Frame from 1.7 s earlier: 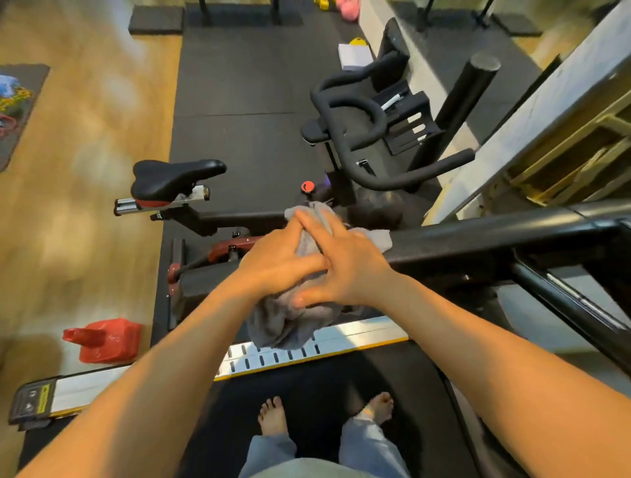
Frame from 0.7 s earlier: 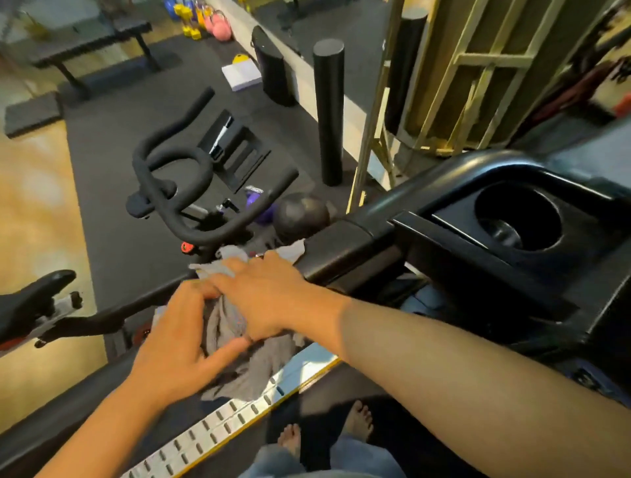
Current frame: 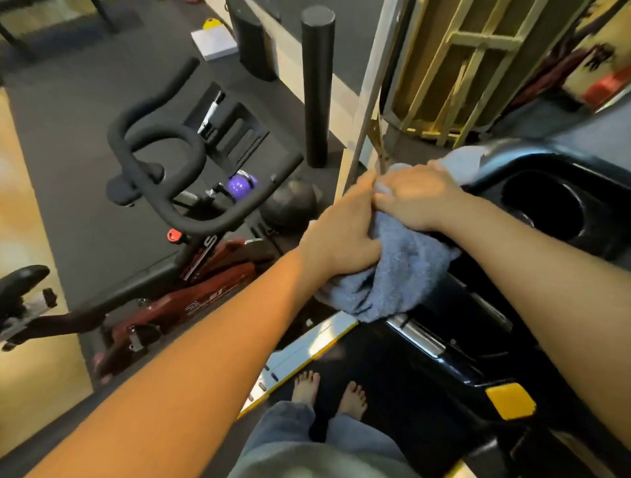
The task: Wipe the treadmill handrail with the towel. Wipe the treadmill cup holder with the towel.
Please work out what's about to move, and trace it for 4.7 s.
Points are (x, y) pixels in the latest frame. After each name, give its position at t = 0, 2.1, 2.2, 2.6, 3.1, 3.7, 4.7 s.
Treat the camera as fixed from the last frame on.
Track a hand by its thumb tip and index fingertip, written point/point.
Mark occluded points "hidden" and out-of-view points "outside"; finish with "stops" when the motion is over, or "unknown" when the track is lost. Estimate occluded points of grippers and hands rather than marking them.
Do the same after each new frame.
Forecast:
gray-blue towel: (394, 258) (476, 178) (495, 171) (566, 185) (541, 197) (525, 195) (514, 194)
left hand: (397, 230)/(383, 174) (484, 167)/(468, 168) (507, 147)/(484, 155) (572, 157)/(567, 141) (502, 187)/(525, 180) (487, 174)/(497, 161) (475, 159)/(476, 166)

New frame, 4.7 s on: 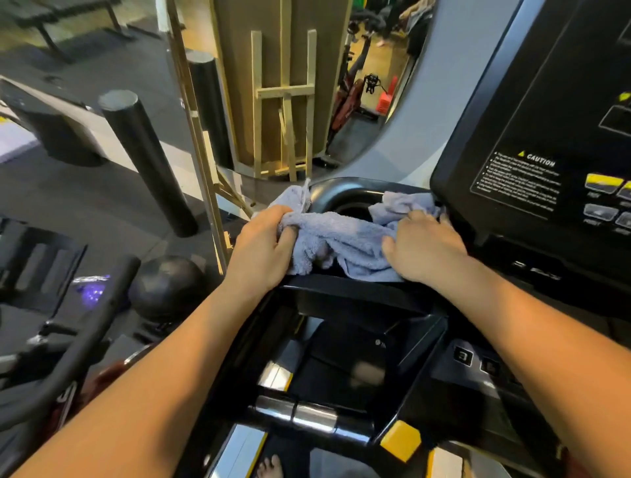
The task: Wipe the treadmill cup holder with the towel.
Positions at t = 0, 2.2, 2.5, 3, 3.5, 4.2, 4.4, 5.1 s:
gray-blue towel: (337, 235) (322, 233) (331, 238) (320, 235) (324, 227) (308, 230) (312, 231) (312, 221)
left hand: (292, 221)/(297, 225) (294, 216)/(295, 220) (311, 223)/(300, 223) (296, 222)/(291, 226) (290, 212)/(290, 224) (288, 208)/(291, 214) (281, 211)/(286, 225) (280, 209)/(284, 229)
right hand: (388, 238)/(400, 235) (350, 253)/(347, 252) (342, 240)/(339, 232) (359, 255)/(368, 262) (336, 252)/(347, 260) (310, 250)/(302, 259) (329, 230)/(322, 245) (290, 256)/(293, 246)

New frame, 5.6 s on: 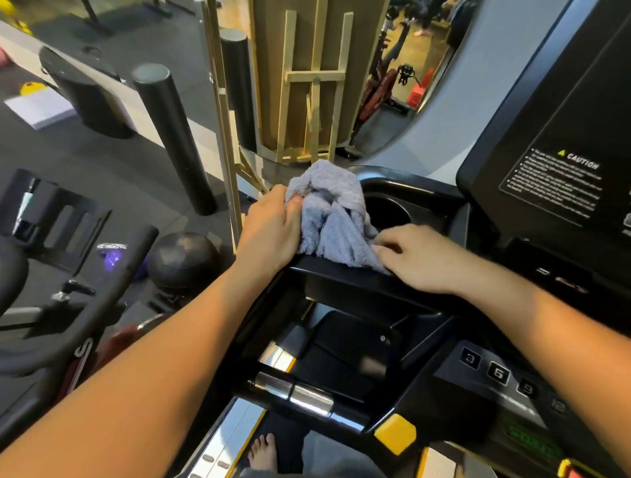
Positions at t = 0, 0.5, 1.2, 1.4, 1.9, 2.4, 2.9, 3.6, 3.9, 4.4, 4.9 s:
gray-blue towel: (333, 213) (330, 211) (333, 216) (349, 224) (342, 218) (338, 213) (353, 215) (354, 221) (364, 216) (326, 221) (335, 255)
left hand: (297, 191)/(295, 211) (299, 194)/(297, 210) (299, 195)/(296, 210) (311, 205)/(309, 209) (313, 205)/(314, 207) (314, 205)/(318, 207) (313, 205)/(318, 199) (316, 204)/(319, 206) (315, 205)/(317, 203) (310, 211)/(304, 205) (326, 218)/(327, 204)
right hand: (368, 247)/(373, 262) (344, 254)/(356, 281) (362, 265)/(364, 263) (414, 278)/(423, 265) (367, 270)/(370, 268) (330, 255)/(336, 243) (420, 224)/(414, 217) (393, 263)/(393, 235) (411, 232)/(417, 205) (307, 260)/(320, 267) (360, 317)/(360, 288)

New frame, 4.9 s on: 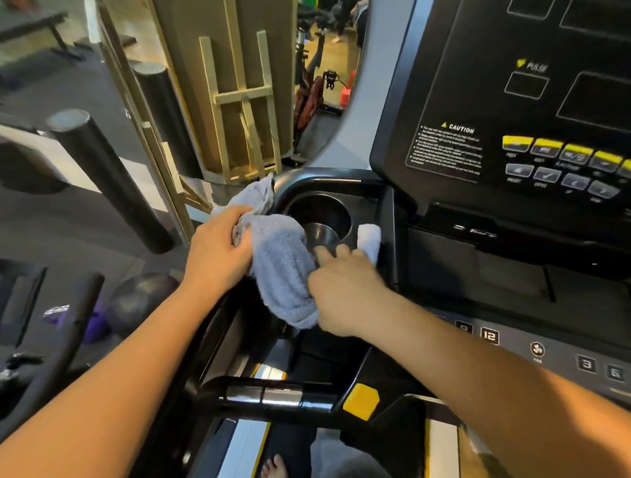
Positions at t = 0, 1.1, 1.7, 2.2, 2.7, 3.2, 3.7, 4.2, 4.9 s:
gray-blue towel: (278, 256) (270, 260) (264, 265) (203, 320) (198, 330) (230, 364) (226, 367) (230, 349) (245, 332)
left hand: (261, 224)/(261, 211) (254, 226)/(257, 219) (234, 247)/(241, 239) (183, 306)/(195, 296) (177, 319)/(188, 314) (191, 370)/(202, 346) (214, 357)/(209, 292) (227, 330)/(220, 278) (225, 331)/(218, 278)
right hand: (314, 307)/(310, 282) (277, 328)/(289, 325) (245, 338)/(258, 332) (176, 393)/(185, 368) (179, 355)/(221, 396) (280, 433)/(302, 426) (274, 427)/(276, 401) (240, 415)/(249, 412) (332, 337)/(336, 333)

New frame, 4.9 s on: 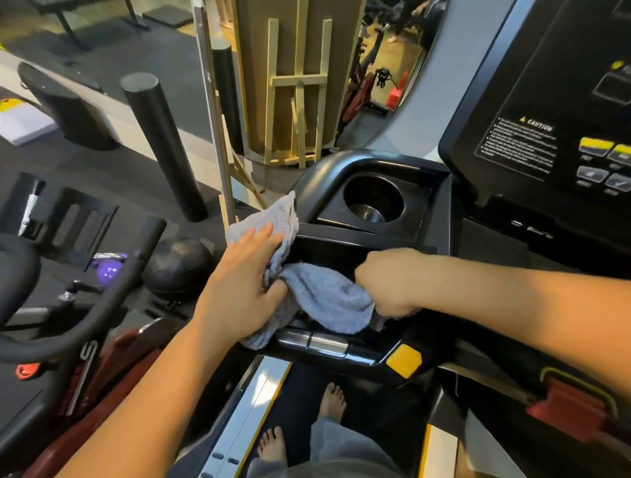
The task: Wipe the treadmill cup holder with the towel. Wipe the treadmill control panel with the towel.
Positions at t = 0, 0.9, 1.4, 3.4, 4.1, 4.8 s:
gray-blue towel: (301, 284) (407, 286) outside outside outside outside
left hand: (284, 278)/(283, 231) (393, 260)/(389, 249) outside/(626, 338) outside outside outside
right hand: (377, 304)/(384, 300) (400, 295)/(444, 217) outside outside outside outside

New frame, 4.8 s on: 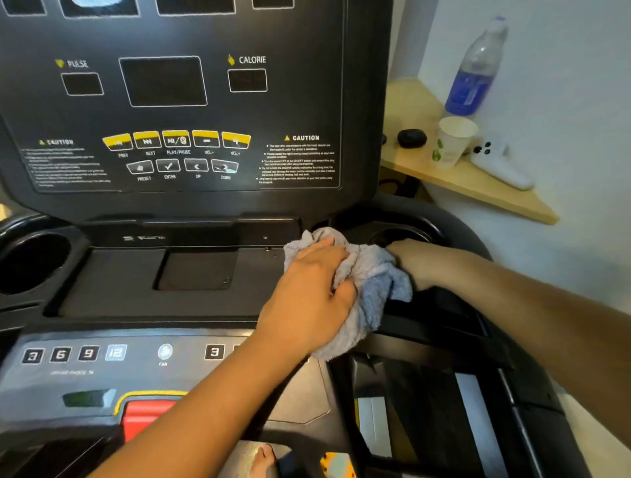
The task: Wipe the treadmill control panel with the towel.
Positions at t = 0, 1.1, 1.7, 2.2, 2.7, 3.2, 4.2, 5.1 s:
gray-blue towel: (360, 281) (357, 277) (357, 270) (367, 276) (360, 282) (334, 259) (346, 276) (346, 269)
left hand: (350, 274)/(350, 236) (346, 276)/(353, 276) (341, 275)/(349, 276) (344, 276)/(357, 263) (346, 279)/(356, 271) (285, 245)/(297, 229) (292, 240)/(309, 241) (293, 241)/(304, 240)
right hand: (381, 282)/(379, 275) (384, 250)/(389, 248) (384, 241)/(377, 245) (436, 266)/(428, 246) (366, 269)/(365, 275) (360, 283)/(364, 294) (378, 312)/(374, 279) (412, 284)/(406, 262)

